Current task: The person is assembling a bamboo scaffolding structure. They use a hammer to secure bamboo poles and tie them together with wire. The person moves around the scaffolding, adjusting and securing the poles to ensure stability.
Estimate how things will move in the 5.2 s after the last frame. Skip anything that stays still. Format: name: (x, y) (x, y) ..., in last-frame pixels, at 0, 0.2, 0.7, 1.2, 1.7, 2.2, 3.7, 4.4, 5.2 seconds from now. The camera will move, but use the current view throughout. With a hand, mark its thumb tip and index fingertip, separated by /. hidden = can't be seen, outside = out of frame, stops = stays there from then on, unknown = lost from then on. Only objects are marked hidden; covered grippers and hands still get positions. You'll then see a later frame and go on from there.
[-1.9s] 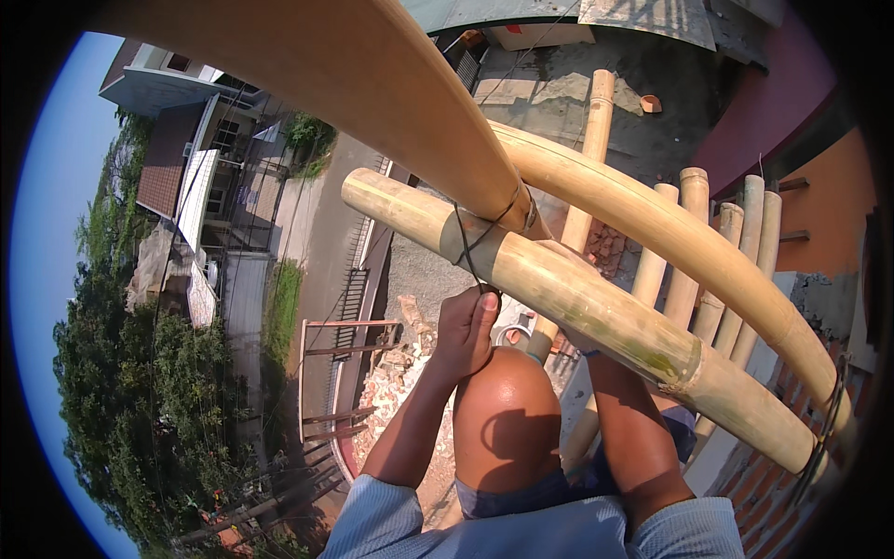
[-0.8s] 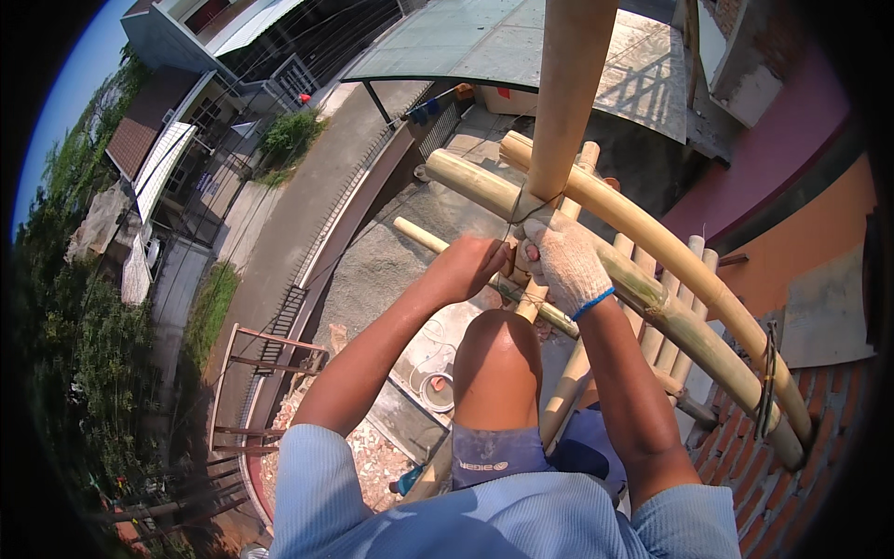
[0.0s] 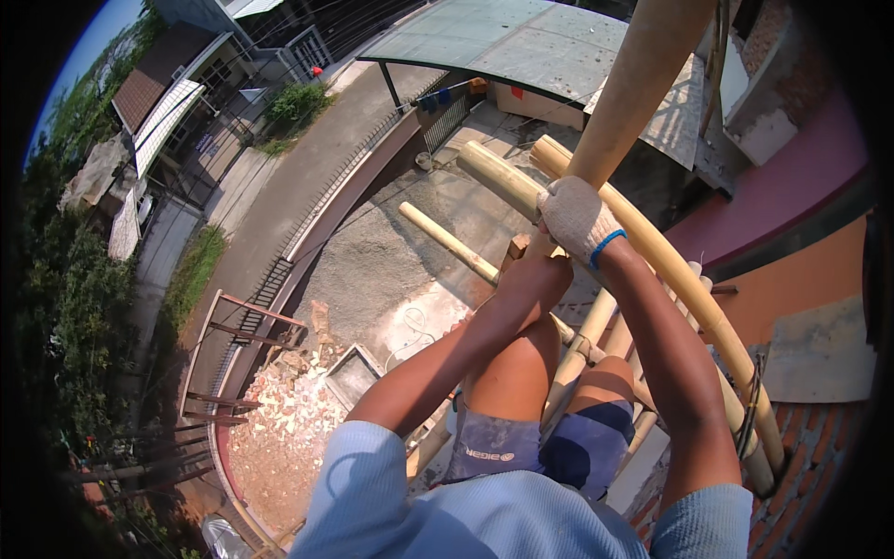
dark wire tie loop: (543, 224) (549, 222) (564, 217) (562, 226) (551, 220) (554, 217) (551, 218) (547, 213) (543, 215)
left hand: (556, 282)/(554, 277) (584, 271)/(574, 261) (584, 219)/(584, 242) (526, 266)/(520, 261) (526, 231)/(516, 231) (535, 190)/(532, 185) (519, 251)/(501, 232) (530, 261)/(512, 249) (504, 232)/(507, 244)
right hand: (540, 213)/(544, 215) (524, 237)/(525, 229) (505, 269)/(509, 241) (582, 211)/(597, 231) (572, 246)/(576, 248) (546, 270)/(551, 268) (626, 303)/(635, 282) (646, 358)/(670, 328) (740, 369)/(753, 372)

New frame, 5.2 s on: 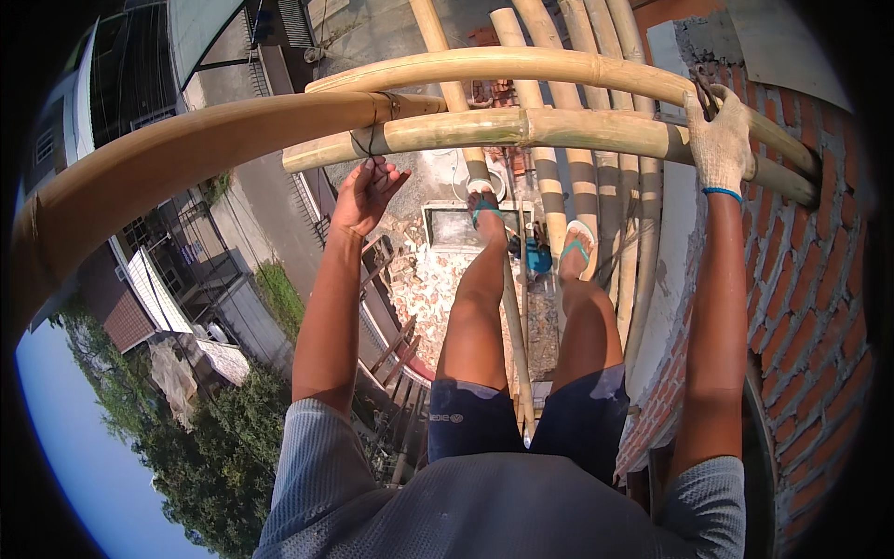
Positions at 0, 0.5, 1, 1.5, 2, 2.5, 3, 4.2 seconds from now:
black metal pincers: (705, 98) (698, 97) (658, 92) (649, 91) (644, 79) (643, 81) (644, 76) (660, 112)
right hand: (682, 91)/(706, 83) (691, 113)/(703, 101) (656, 118)/(668, 101) (644, 120)/(657, 106) (639, 104)/(642, 97) (637, 101)/(637, 97) (639, 100)/(640, 95) (650, 138)/(659, 119)

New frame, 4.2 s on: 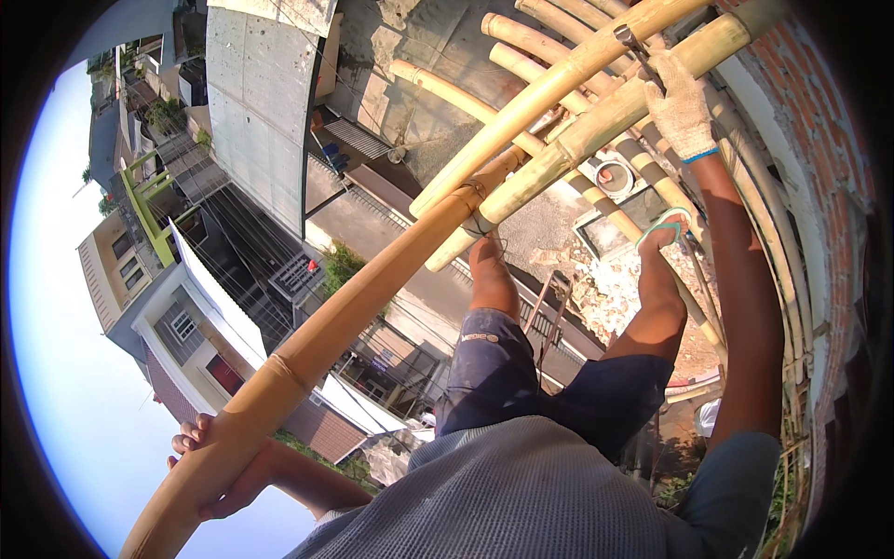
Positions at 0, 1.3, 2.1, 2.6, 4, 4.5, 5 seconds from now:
black metal pincers: (640, 57) (518, 250) (512, 252) (511, 255) (514, 264) stops
left hand: (206, 517)/(171, 449) (511, 258)/(503, 257) (515, 267)/(508, 261) (510, 279)/(496, 255) (519, 243)/(515, 253) (515, 244)/(523, 258) (515, 250)/(523, 262)
right hand: (654, 83)/(646, 61) (538, 270)/(534, 260) (531, 264)/(532, 259) (521, 263)/(528, 257) (531, 277)/(533, 265) (520, 291)/(528, 272) (514, 303)/(526, 287)

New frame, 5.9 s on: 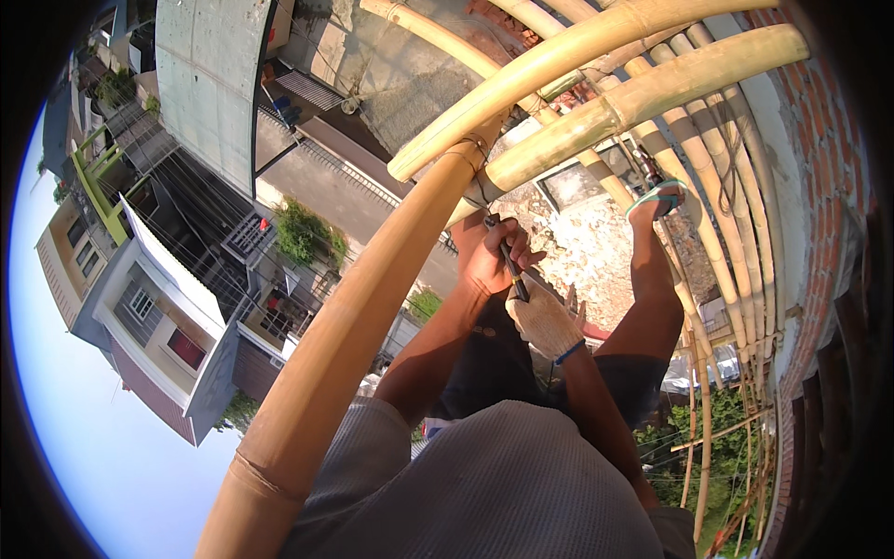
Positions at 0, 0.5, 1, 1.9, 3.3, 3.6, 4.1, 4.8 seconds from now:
black metal pincers: (510, 263) (518, 278) (523, 262) (523, 260) (590, 55) (586, 57) (659, 189) (523, 259)
left hand: (509, 215)/(511, 233) (509, 213)/(506, 245) (513, 205)/(509, 214) (513, 211)/(519, 216) (368, 357)/(420, 319) (376, 331)/(427, 300) (337, 227)/(403, 237) (246, 216)/(279, 238)
right hand: (511, 305)/(517, 305) (525, 290)/(517, 293) (527, 296)/(543, 286) (529, 293)/(540, 286) (611, 111)/(642, 93) (607, 100)/(639, 82) (641, 236)/(637, 208) (545, 293)/(524, 275)

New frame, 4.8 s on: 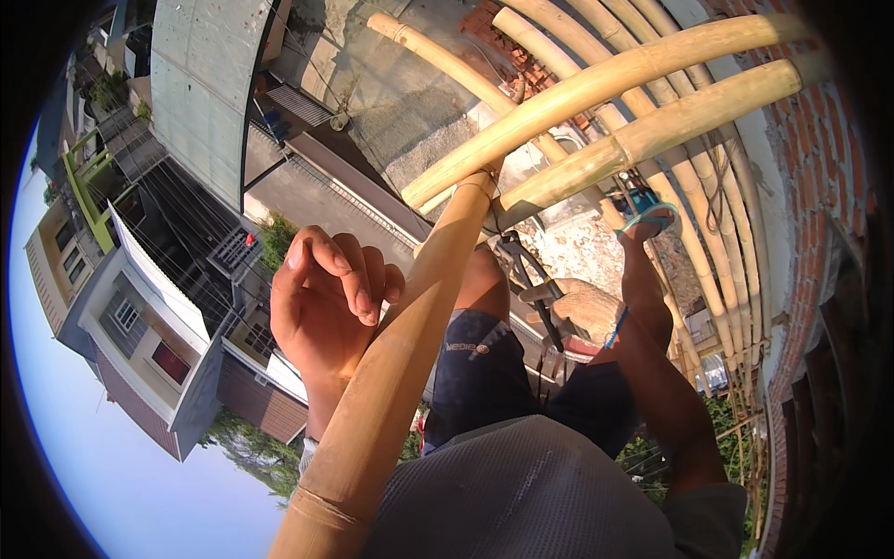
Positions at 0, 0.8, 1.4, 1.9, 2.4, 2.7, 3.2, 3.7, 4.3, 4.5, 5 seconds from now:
black metal pincers: (531, 284) (525, 284) (518, 277) (530, 267) (527, 274) (529, 271) (531, 259) (527, 271) (711, 129) (710, 48) (675, 26)
left hand: (291, 246)/(333, 271) (378, 364)/(460, 361) (351, 346)/(409, 360) (536, 230)/(541, 245) (526, 233)/(519, 263) (514, 264)/(514, 265) (452, 247)/(446, 226) (455, 246)/(448, 222) (480, 261)/(463, 235) (600, 204)/(591, 155) (613, 125)/(582, 74)
right hand: (553, 315)/(531, 299) (544, 323)/(525, 300) (522, 316)/(534, 309) (549, 302)/(563, 285) (535, 316)/(548, 328) (536, 302)/(546, 310) (552, 294)/(555, 295) (540, 306)/(534, 306) (699, 164)/(711, 157) (705, 91)/(727, 88) (706, 91)/(706, 81)

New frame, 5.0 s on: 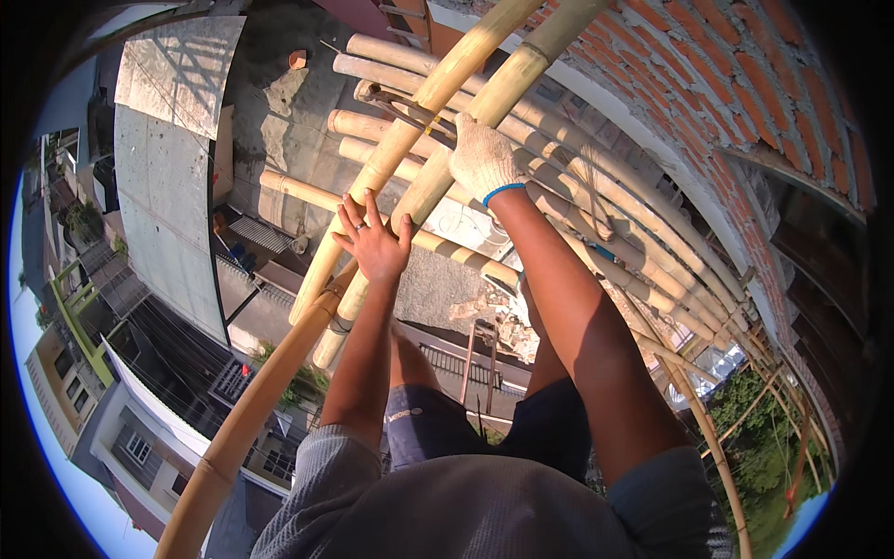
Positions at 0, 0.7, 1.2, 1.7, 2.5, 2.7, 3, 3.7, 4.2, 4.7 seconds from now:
black metal pincers: (405, 109) (536, 18) stops
bundle of tie wire: (598, 212) (598, 212) (598, 212) (596, 213) (666, 166) (706, 174) (689, 202) (742, 188) (820, 202) hidden
left hand: (408, 215)/(366, 190) (418, 223)/(377, 197) (416, 233)/(373, 206) (395, 235)/(349, 210) (409, 228)/(366, 206) (456, 225)/(438, 214) (776, 297)/(740, 270) (782, 223)/(758, 235) (835, 169)/(817, 197) unknown
right hand: (461, 141)/(465, 130) (556, 53)/(585, 40) (597, 30)/(622, 31) (603, 212)/(610, 212) (660, 159)/(656, 165) (690, 158)/(680, 166) (660, 188)/(661, 197) (739, 163)/(717, 156) unknown

